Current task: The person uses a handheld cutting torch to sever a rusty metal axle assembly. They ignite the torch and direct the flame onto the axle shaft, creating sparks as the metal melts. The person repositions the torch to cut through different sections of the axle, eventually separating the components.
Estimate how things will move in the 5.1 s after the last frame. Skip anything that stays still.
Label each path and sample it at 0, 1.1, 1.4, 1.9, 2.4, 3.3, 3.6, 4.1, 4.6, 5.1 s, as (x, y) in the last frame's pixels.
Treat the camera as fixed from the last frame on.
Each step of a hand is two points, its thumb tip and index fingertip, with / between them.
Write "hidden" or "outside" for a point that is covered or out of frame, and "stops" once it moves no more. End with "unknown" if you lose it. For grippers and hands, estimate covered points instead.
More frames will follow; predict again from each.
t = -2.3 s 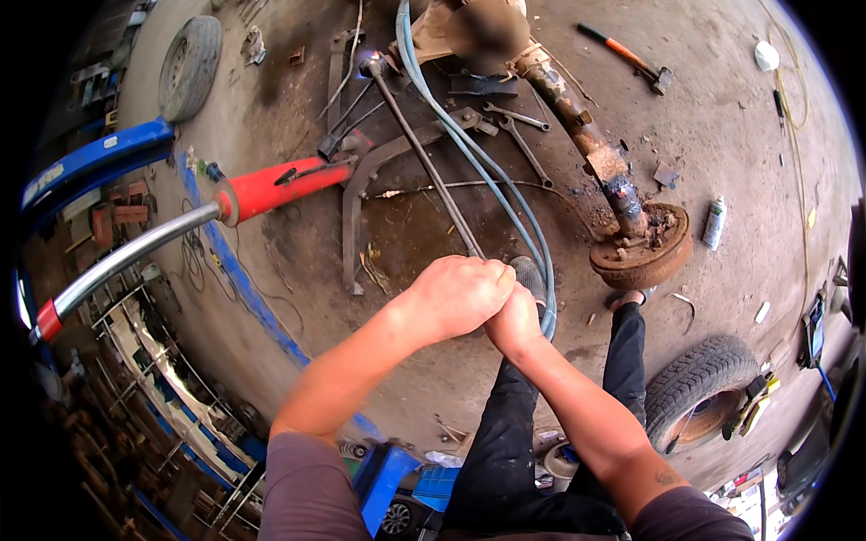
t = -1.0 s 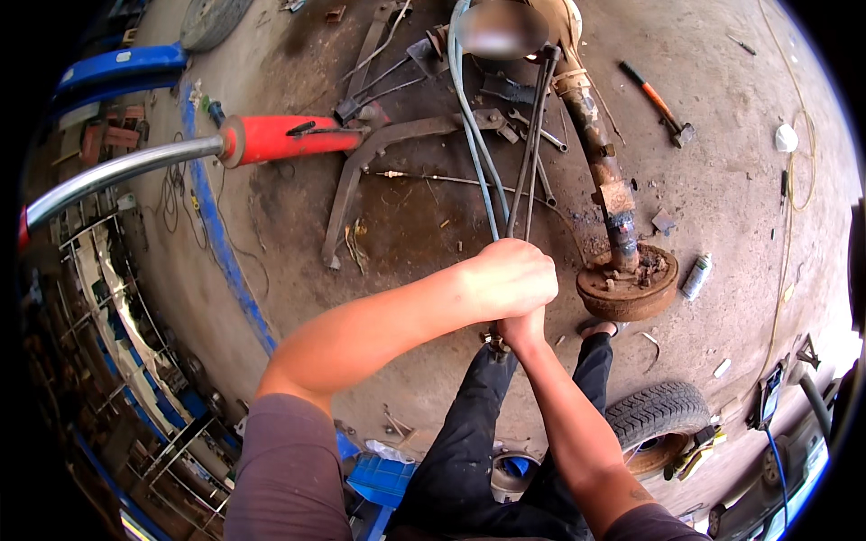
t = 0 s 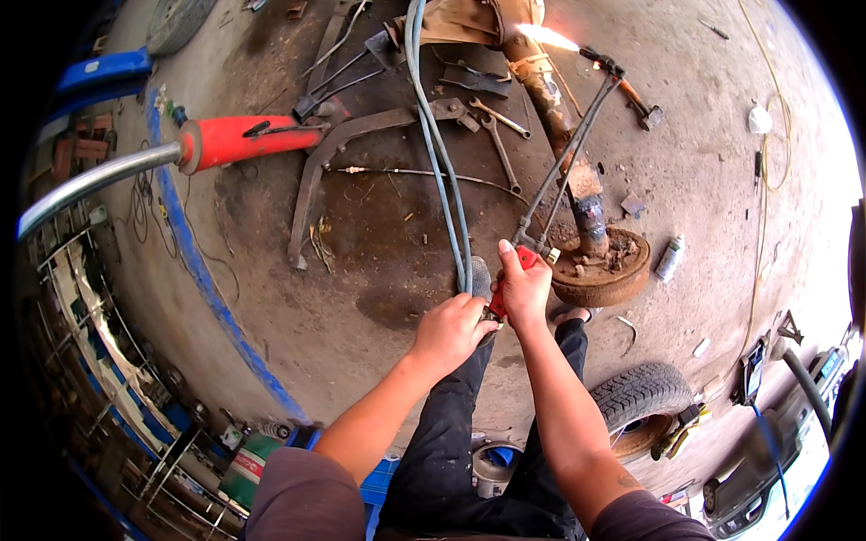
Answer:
red-handled gas cutting torch: (533, 235) (537, 239) (534, 242) (536, 243) (506, 223) (405, 302) (400, 320) (414, 270) (382, 294) (259, 397)
hammer with orange and black handle: (632, 93) (632, 93) (632, 93) (632, 93) (632, 93) (626, 91) (636, 86) (683, 169) (647, 252) (563, 309)
left hand: (494, 328)/(482, 308) (489, 328)/(479, 303) (483, 330)/(473, 309) (490, 333)/(473, 303) (518, 345)/(490, 315) (495, 348)/(487, 342) (500, 354)/(489, 346) (503, 337)/(496, 328) (478, 363)/(469, 353) (387, 428)/(373, 415)
right hand: (503, 244)/(508, 265) (507, 247)/(509, 267) (503, 248)/(508, 268) (510, 247)/(510, 266) (486, 245)/(494, 256) (628, 95)/(620, 87) (630, 72)/(626, 69) (682, 178)/(684, 179) (636, 273)/(638, 270) (540, 323)/(542, 321)

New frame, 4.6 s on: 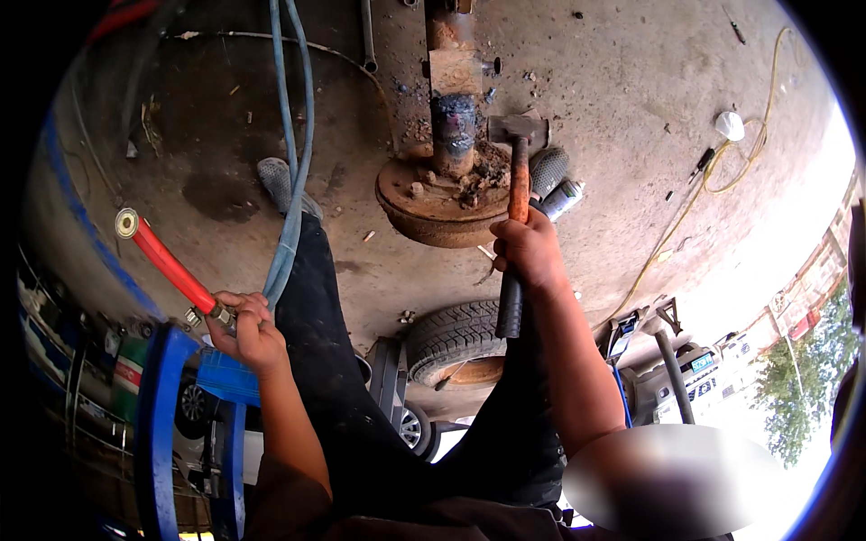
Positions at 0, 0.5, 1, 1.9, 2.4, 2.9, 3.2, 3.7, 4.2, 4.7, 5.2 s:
red-handled gas cutting torch: (130, 223) hidden (56, 317) (102, 252) (103, 238) (89, 253) (102, 268) (148, 214) (145, 201) (129, 210) (146, 166)
hammer with orange and black handle: (518, 206) (353, 257) (581, 187) (520, 140) (501, 129) (501, 173) (523, 159) (540, 163) (494, 175) (509, 164) (462, 168)
left hand: (247, 310)/(234, 297) (137, 413)/(121, 399) (209, 375)/(198, 369) (224, 335)/(213, 332) (226, 335)/(216, 331) (222, 336)/(215, 337) (239, 351)/(229, 346) (270, 333)/(262, 330) (274, 337)/(264, 331) (272, 338)/(261, 335) (289, 331)/(277, 319)
right hand: (497, 221)/(502, 218) (340, 258)/(348, 252) (574, 209)/(578, 199) (532, 167)/(526, 160) (514, 160)/(517, 160) (524, 202)/(524, 197) (547, 198)/(546, 190) (540, 199)/(539, 195) (477, 199)/(482, 196) (488, 184)/(485, 183) (460, 182)/(457, 186)

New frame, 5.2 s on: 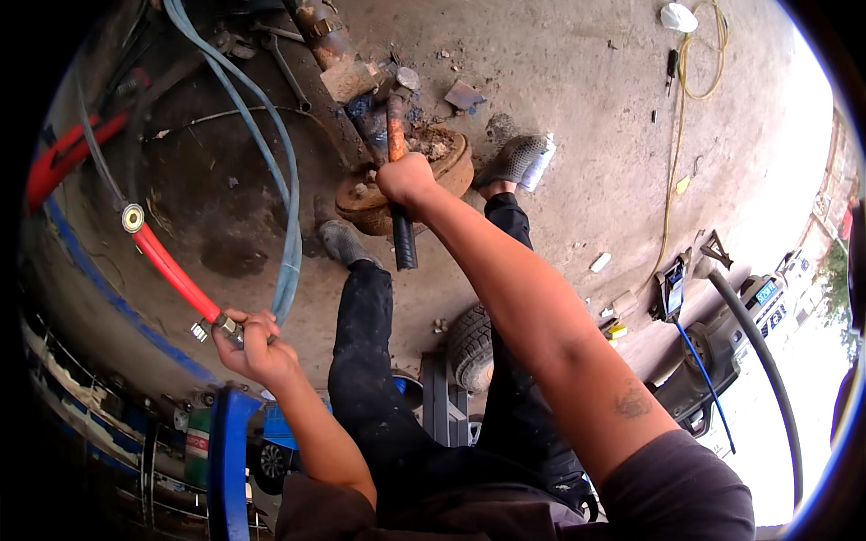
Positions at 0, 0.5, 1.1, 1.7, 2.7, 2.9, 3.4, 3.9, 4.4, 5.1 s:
red-handled gas cutting torch: (133, 219) (96, 144) hidden hidden hidden hidden hidden outside outside outside
hammer with orange and black handle: (398, 157) (591, 90) (641, 123) hidden (628, 136) stops
blue twin gas hose: (279, 149) (279, 149) (279, 149) (324, 55) outside hidden hidden outside stops
left hand: (252, 322)/(241, 313) (189, 349)/(176, 332) (193, 359)/(137, 281) outside outside unknown
right hand: (390, 168)/(394, 173) (583, 84)/(589, 87) (646, 140)/(648, 137) unknown

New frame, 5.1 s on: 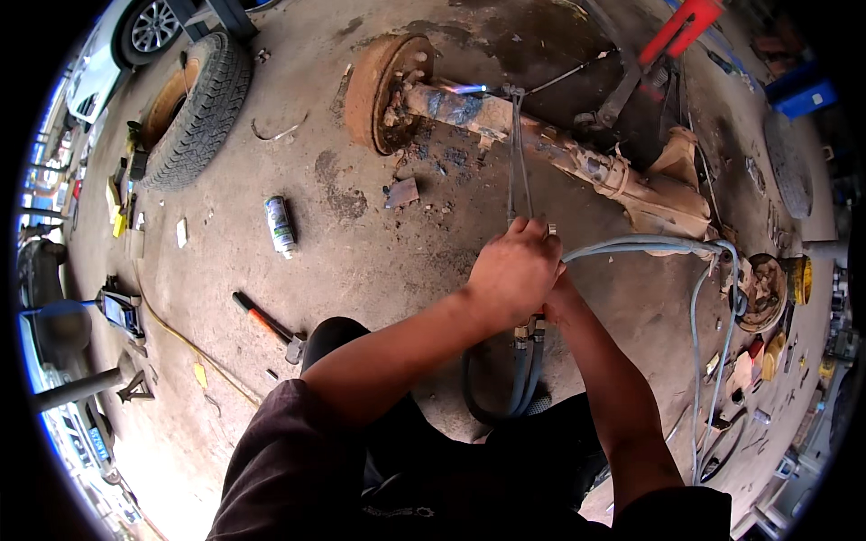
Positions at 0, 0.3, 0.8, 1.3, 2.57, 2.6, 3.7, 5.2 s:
red-handled gas cutting torch: (521, 223) (499, 216) (485, 203) (486, 200) (491, 194) (491, 194) (488, 191) (484, 192)
left hand: (554, 268)/(545, 249) (532, 250)/(523, 234) (517, 229)/(510, 220) (517, 224)/(511, 219) (525, 219)/(515, 215) (525, 219)/(515, 215) (523, 219)/(512, 214) (521, 225)/(509, 216)
right hand: (519, 244)/(513, 256) (497, 253)/(494, 261) (488, 245)/(483, 258) (488, 240)/(483, 253) (496, 237)/(493, 253) (496, 236)/(493, 253) (494, 235)/(492, 254) (489, 236)/(485, 253)

